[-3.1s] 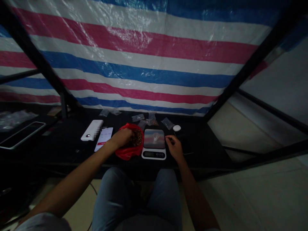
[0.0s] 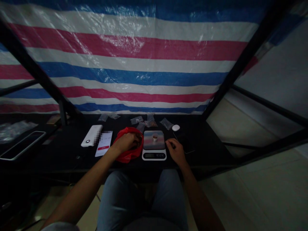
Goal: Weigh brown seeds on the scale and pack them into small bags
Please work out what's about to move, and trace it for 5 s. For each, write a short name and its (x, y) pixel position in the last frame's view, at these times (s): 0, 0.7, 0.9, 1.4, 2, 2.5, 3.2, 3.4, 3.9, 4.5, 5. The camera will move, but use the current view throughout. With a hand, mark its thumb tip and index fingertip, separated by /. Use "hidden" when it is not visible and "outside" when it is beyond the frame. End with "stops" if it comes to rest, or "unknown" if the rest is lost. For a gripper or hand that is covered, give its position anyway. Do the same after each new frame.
left hand: (136, 143)/(140, 144) (148, 134)/(152, 134) (154, 135)/(157, 136) (154, 136)/(157, 139) (155, 135)/(161, 134) (140, 137)/(143, 139) (138, 142)/(142, 143) (136, 141)/(141, 142) (153, 133)/(156, 134) (155, 136)/(158, 137) (145, 130)/(148, 131)
right hand: (167, 141)/(165, 143) (167, 142)/(165, 144) (167, 142)/(165, 144) (169, 141)/(166, 141) (170, 142)/(165, 141) (157, 135)/(155, 136) (167, 140)/(164, 142) (167, 140)/(165, 142) (167, 140)/(165, 142) (167, 140)/(165, 142) (163, 144)/(162, 145)

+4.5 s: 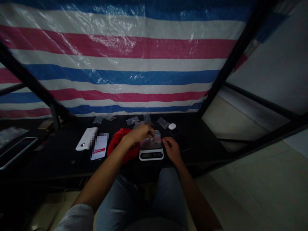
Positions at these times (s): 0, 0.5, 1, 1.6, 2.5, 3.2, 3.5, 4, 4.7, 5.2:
left hand: (151, 136)/(154, 137) (141, 130)/(144, 131) (131, 130)/(133, 132) (132, 145)/(136, 143) unknown
right hand: (163, 140)/(161, 141) (160, 144)/(159, 144) (157, 136)/(156, 137) (162, 136)/(160, 138) (164, 138)/(162, 141) stops

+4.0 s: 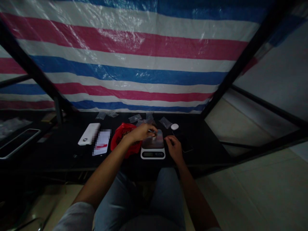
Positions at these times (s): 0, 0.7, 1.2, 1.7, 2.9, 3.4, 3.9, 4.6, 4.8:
small clear zip bag with seeds: (150, 121) (150, 121) (150, 121) (150, 121) (149, 120) (127, 120) (131, 137) (129, 138) (130, 139)
left hand: (154, 135)/(158, 135) (146, 133)/(150, 132) (142, 140)/(145, 139) (152, 132)/(155, 134) (146, 119)/(147, 120) (121, 112)/(121, 115) (135, 141)/(131, 133) (133, 142)/(129, 134) (133, 143)/(129, 134)
right hand: (167, 138)/(164, 140) (167, 138)/(165, 140) (167, 138)/(164, 140) (167, 138)/(164, 140) (167, 138)/(164, 140) (150, 144)/(146, 143) (148, 142)/(145, 142) (147, 141)/(144, 141) (145, 139)/(143, 139)

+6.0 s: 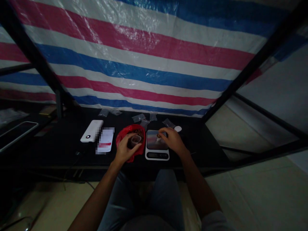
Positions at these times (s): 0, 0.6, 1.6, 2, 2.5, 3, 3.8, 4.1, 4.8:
small clear plastic cup: (159, 137) (159, 137) (159, 137) (159, 137) (160, 137) (159, 133) (153, 125) (158, 135) hidden
small clear zip bag with seeds: (135, 140) (130, 137) (138, 141) (138, 142) (146, 135) (151, 134) (144, 130) (142, 131) (151, 141)
left hand: (139, 143)/(136, 135) (134, 140)/(129, 131) (141, 145)/(139, 133) (142, 146)/(139, 133) (150, 140)/(149, 128) (156, 140)/(154, 125) (148, 135)/(145, 124) (149, 135)/(140, 121) (152, 142)/(149, 133)
right hand: (161, 133)/(158, 134) (166, 129)/(163, 129) (161, 133)/(160, 132) (163, 132)/(161, 131) (160, 140)/(159, 133) (159, 137)/(156, 131) (155, 129)/(151, 121) (159, 139)/(156, 133) (157, 140)/(156, 142)

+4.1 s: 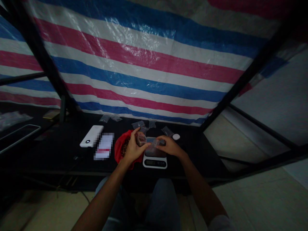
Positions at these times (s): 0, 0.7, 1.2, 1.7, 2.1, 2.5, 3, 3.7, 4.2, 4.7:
small clear zip bag with seeds: (141, 138) (150, 148) (146, 157) (142, 162) (143, 163) (143, 164) (144, 164) (159, 127) stops
left hand: (148, 142)/(139, 128) (150, 149)/(148, 140) (143, 152)/(145, 153) (140, 158)/(141, 158) (141, 160)/(142, 160) (142, 161)/(144, 161) (138, 160)/(139, 159) (131, 150)/(135, 148) unknown
right hand: (157, 146)/(155, 140) (155, 147)/(154, 149) (151, 153)/(151, 156) (146, 158)/(146, 160) (147, 158)/(146, 160) (145, 160)/(144, 162) (151, 159)/(152, 161) (164, 138)/(161, 137) (169, 148)/(167, 150) (169, 149)/(166, 151)

